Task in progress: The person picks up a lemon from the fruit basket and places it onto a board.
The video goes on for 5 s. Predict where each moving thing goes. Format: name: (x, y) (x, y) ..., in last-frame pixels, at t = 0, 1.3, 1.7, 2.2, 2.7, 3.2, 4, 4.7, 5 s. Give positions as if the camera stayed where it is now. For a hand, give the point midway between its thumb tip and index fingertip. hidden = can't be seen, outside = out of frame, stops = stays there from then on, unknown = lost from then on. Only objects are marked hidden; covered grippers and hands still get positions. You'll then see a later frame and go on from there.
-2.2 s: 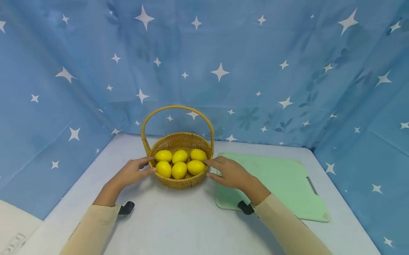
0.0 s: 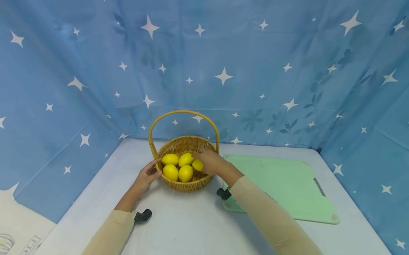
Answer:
yellow lemon: (199, 165) (222, 160) (229, 164) (237, 164) (239, 163) stops
right hand: (201, 163) (224, 161) (231, 164) (239, 164) (241, 163) (241, 163) (240, 163) (220, 165) (210, 164)

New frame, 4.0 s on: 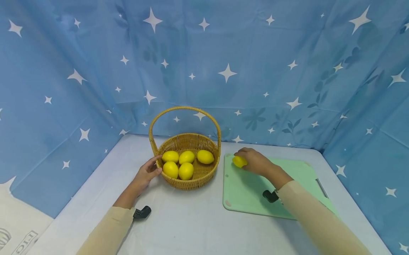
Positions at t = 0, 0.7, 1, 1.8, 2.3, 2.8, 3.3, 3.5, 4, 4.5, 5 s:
yellow lemon: (186, 171) (186, 171) (186, 171) (186, 171) (185, 171) (186, 171) (188, 172) (191, 171) (194, 164) (202, 161) (208, 160)
right hand: (242, 162) (221, 163) (212, 162) (189, 169) (183, 173) (186, 172) (187, 172) (189, 170) (194, 163) (201, 159) (208, 158)

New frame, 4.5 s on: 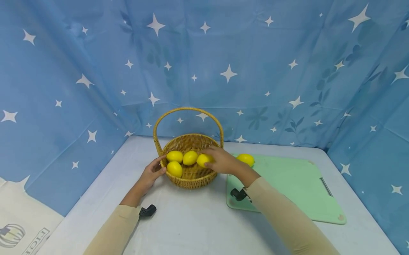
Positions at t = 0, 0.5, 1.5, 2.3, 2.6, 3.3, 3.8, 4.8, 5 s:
yellow lemon: (205, 160) (211, 159) (231, 163) (247, 167) (254, 170) (268, 169) (272, 164) stops
right hand: (204, 158) (211, 157) (232, 165) (250, 169) (257, 171) (271, 169) (276, 165) (274, 161) (275, 161)

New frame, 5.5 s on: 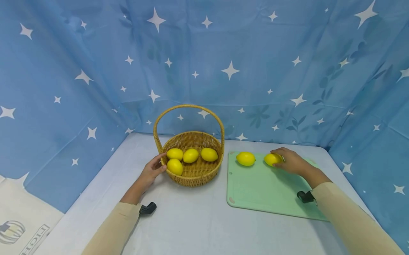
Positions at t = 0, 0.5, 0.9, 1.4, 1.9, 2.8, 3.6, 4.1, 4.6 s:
right hand: (276, 159) (276, 160) (277, 160) (277, 161) (265, 162) (224, 159) (203, 163) (193, 165) (182, 165)

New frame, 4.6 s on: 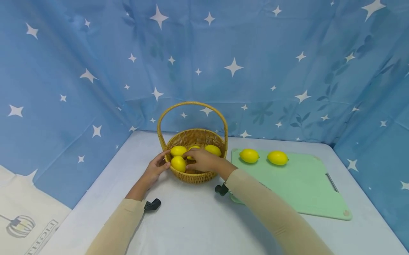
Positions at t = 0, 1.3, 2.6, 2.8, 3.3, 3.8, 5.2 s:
yellow lemon: (178, 164) (180, 164) (187, 163) (189, 162) (196, 161) (203, 158) (252, 153)
right hand: (186, 163) (179, 166) (187, 164) (189, 163) (195, 160) (203, 157) (254, 154)

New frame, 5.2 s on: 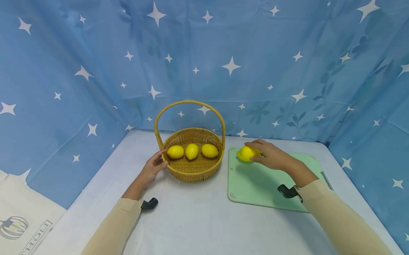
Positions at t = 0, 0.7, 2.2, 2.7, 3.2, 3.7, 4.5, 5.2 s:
yellow lemon: (249, 152) (274, 151) (305, 161) (307, 161) (307, 161) (307, 163) (307, 163) hidden
right hand: (252, 152) (277, 150) (307, 160) (309, 162) (310, 161) (309, 161) (300, 162) (263, 159)

